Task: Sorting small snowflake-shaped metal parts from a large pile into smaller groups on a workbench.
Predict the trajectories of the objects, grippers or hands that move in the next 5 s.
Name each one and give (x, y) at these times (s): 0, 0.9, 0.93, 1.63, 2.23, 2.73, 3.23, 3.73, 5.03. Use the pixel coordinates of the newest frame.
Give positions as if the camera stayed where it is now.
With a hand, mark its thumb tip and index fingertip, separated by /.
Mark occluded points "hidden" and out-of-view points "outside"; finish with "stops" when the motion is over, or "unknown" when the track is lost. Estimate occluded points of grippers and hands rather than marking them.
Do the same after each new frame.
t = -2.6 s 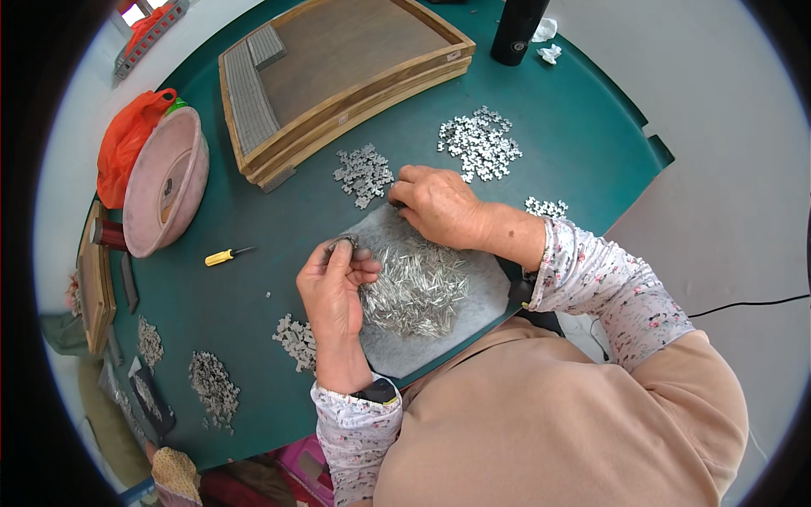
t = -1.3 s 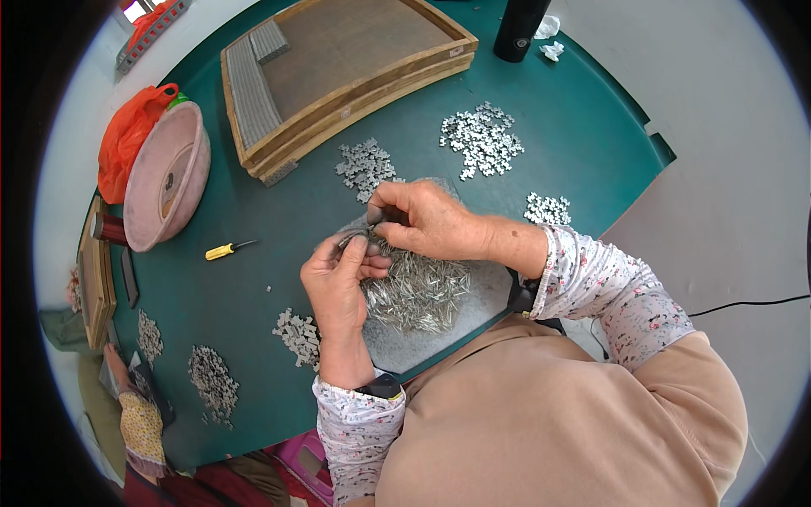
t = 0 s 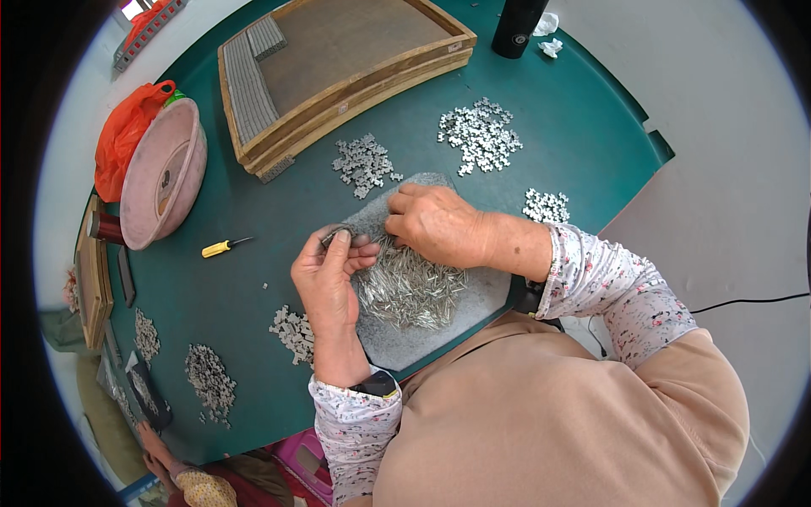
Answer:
metal link watch band segment: (337, 233) (341, 232) (340, 233) (342, 234) (346, 234) (352, 235) (372, 237) (375, 241) (341, 236)
left hand: (343, 231)/(346, 225) (350, 232)/(352, 225) (349, 232)/(352, 225) (351, 233)/(353, 225) (354, 233)/(358, 226) (361, 235)/(363, 228) (378, 237)/(382, 228) (383, 240)/(382, 230) (348, 233)/(355, 232)
right hand: (406, 240)/(402, 232) (416, 245)/(410, 238) (421, 246)/(411, 239) (436, 226)/(426, 217) (424, 215)/(420, 206) (429, 196)/(427, 187) (399, 225)/(394, 217) (402, 232)/(399, 221) (422, 197)/(414, 184)

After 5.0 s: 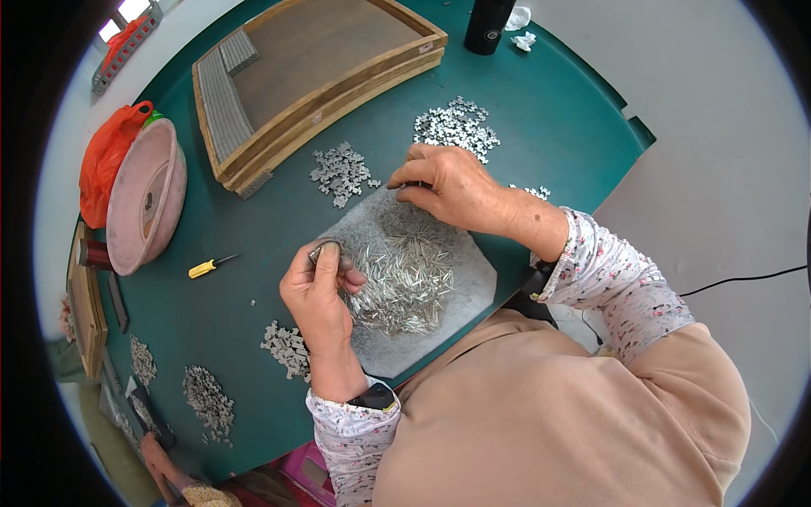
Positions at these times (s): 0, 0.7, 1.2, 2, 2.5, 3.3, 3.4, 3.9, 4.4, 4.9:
metal link watch band segment: (323, 247) (341, 244) (351, 245) (345, 244) (347, 243) (350, 243) (351, 244) (358, 243) (357, 240) (363, 247)
left hand: (330, 244)/(337, 242) (350, 244)/(357, 241) (358, 245)/(364, 235) (350, 243)/(359, 239) (340, 244)/(349, 250) (345, 244)/(359, 246) (345, 243)/(359, 245) (352, 243)/(360, 252) (332, 237)/(353, 246) (351, 244)/(360, 253)
right hand: (401, 202)/(392, 190) (388, 219)/(384, 213) (367, 232)/(354, 223) (362, 255)/(350, 232) (359, 261)/(341, 232) (367, 256)/(347, 227) (370, 256)/(350, 228) (378, 258)/(356, 231) (371, 254)/(354, 229) (384, 255)/(363, 229)

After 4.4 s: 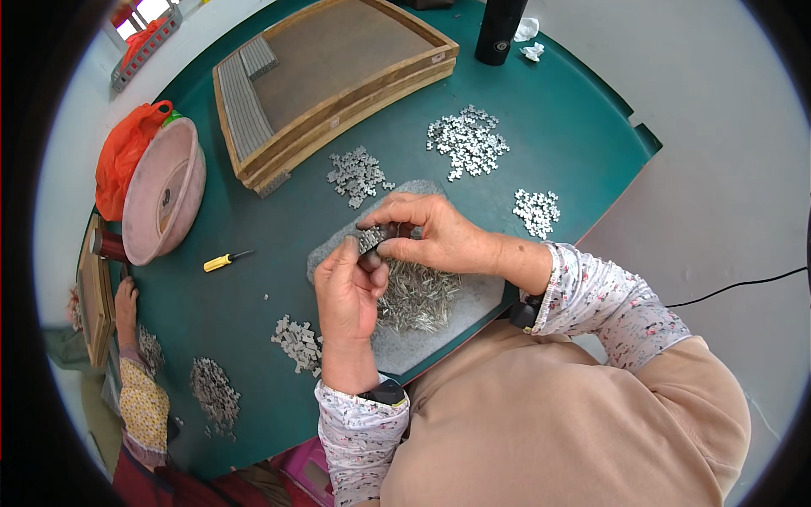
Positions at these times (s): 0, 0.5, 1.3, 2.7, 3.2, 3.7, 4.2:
metal link watch band segment: (370, 238) (376, 245) (353, 238) (347, 243) (362, 242) (371, 244) (374, 245)
left hand: (346, 235)/(366, 244) (364, 242)/(372, 251) (356, 238)/(361, 237) (362, 240)/(364, 235) (374, 239)/(377, 235) (383, 242)/(384, 234) (387, 244)/(389, 238)
right hand: (383, 252)/(367, 228) (396, 253)/(376, 228) (454, 179)/(452, 171) (422, 203)/(415, 192) (433, 237)/(439, 224) (430, 226)/(432, 216) (397, 221)/(401, 217)

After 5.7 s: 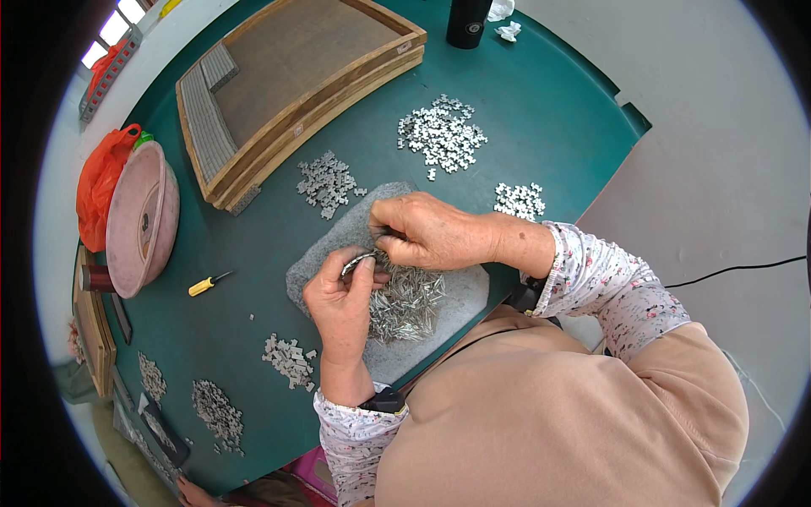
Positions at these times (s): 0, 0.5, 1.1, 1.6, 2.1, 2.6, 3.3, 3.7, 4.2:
metal link watch band segment: (357, 260) (363, 264) (355, 256) (365, 264) (362, 257) (368, 253) (347, 251) (339, 256) (329, 252)
left hand: (369, 259)/(370, 252) (373, 263)/(373, 255) (357, 254)/(362, 251) (367, 262)/(369, 260) (368, 252)/(372, 251) (350, 259)/(374, 249) (340, 252)/(349, 249) (340, 252)/(341, 246) (335, 247)/(339, 245)
right hand: (390, 244)/(387, 233) (386, 259)/(381, 245) (384, 268)/(374, 244) (395, 273)/(384, 250) (514, 202)/(510, 192) (493, 188)/(505, 177) (361, 221)/(357, 215) (364, 237)/(355, 226) (461, 196)/(446, 191)

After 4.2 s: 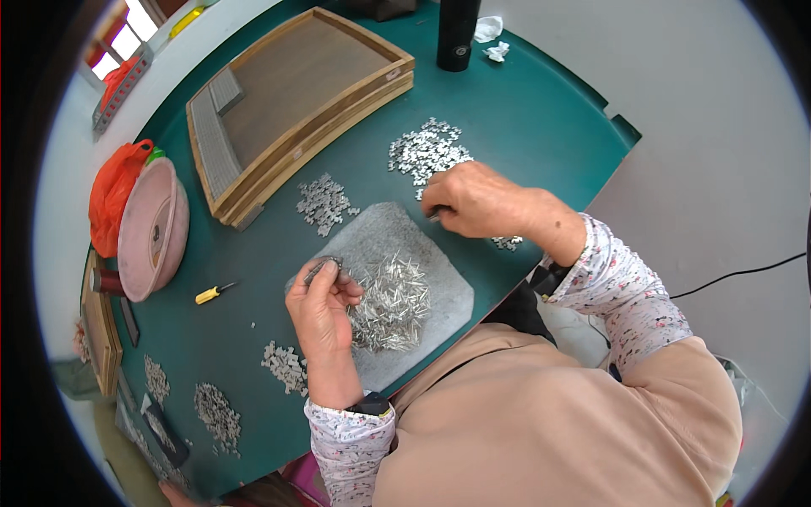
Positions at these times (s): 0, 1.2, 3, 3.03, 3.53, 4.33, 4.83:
left hand: (329, 261)/(333, 259) (341, 255)/(341, 250) (335, 253)/(335, 247) (336, 253)/(337, 248) (347, 257)/(348, 247) stops
right hand: (446, 214)/(433, 210) (357, 243)/(351, 235) (404, 235)/(401, 229) (404, 235)/(401, 229) (353, 239)/(350, 230) (351, 244)/(351, 235) (349, 246)/(350, 237)

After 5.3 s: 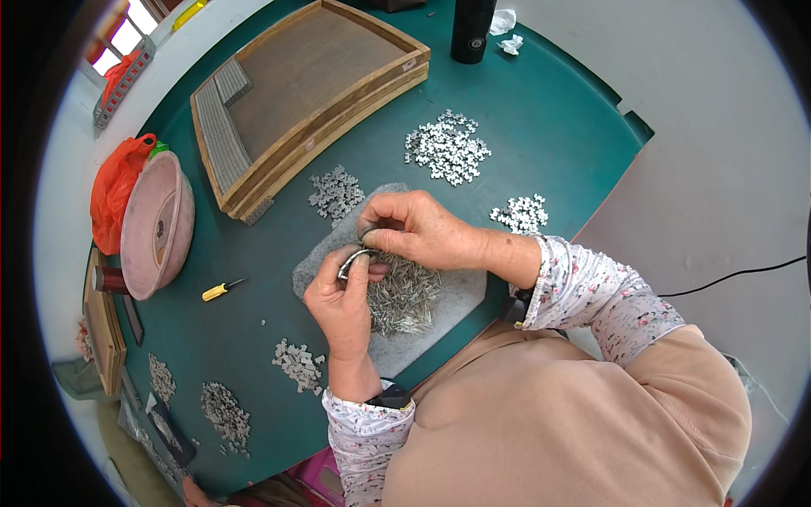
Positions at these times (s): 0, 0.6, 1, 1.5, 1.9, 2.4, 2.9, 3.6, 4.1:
metal link watch band segment: (355, 257) (348, 253) (337, 255) (350, 254) (356, 256) (340, 256) (350, 257) (357, 257) (357, 258)
left hand: (363, 256)/(364, 247) (357, 253)/(363, 247) (346, 254)/(351, 249) (361, 252)/(364, 248) (365, 254)/(369, 248) (350, 253)/(351, 245) (363, 253)/(364, 246) stops
right hand: (369, 240)/(367, 234) (377, 240)/(373, 228) (410, 217)/(416, 212) (402, 229)/(391, 220) (379, 247)/(368, 233) (397, 224)/(402, 211) (399, 229)/(402, 216) (371, 238)/(366, 228) (371, 239)/(366, 229)

